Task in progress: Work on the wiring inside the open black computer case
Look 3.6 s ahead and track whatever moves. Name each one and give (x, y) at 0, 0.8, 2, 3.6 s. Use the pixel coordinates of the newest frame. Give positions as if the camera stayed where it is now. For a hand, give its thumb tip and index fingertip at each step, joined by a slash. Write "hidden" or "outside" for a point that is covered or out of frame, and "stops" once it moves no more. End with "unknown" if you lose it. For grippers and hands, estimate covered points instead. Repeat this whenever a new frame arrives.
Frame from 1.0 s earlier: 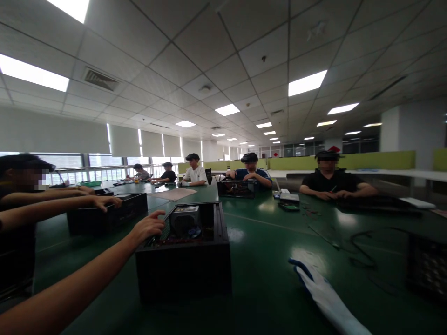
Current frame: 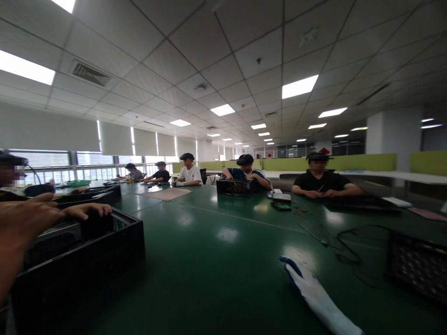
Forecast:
open black computer case with drive cage: (233, 187) (233, 187) (233, 187) (232, 317)
left hand: (241, 319)/(232, 330) (191, 270)/(185, 285) unknown
right hand: (293, 275)/(288, 262) (294, 270)/(289, 261) (309, 254)/(302, 253) (310, 289)/(287, 255)

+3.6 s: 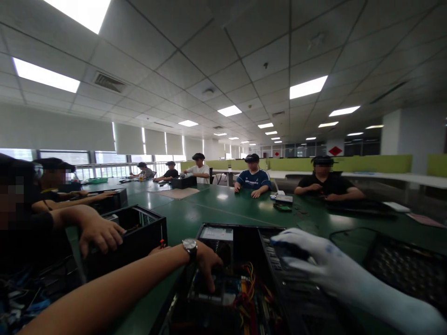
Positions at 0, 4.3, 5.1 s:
open black computer case with drive cage: (236, 282) (170, 234) (170, 234)
left hand: (207, 294)/(223, 272) (211, 260)/(223, 271) (210, 265)/(214, 269)
right hand: (281, 260)/(272, 242) (313, 254)/(314, 254) (312, 253)/(313, 254)

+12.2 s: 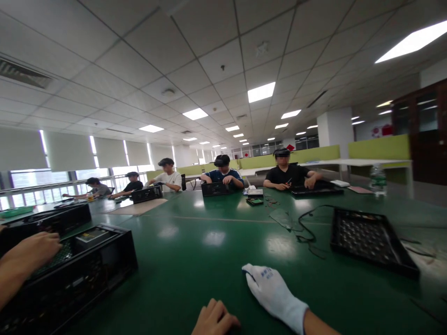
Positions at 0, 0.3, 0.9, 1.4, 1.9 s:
right hand: (247, 273)/(242, 268) (252, 276)/(246, 268) (254, 275)/(247, 275) (253, 275)/(250, 277) unknown

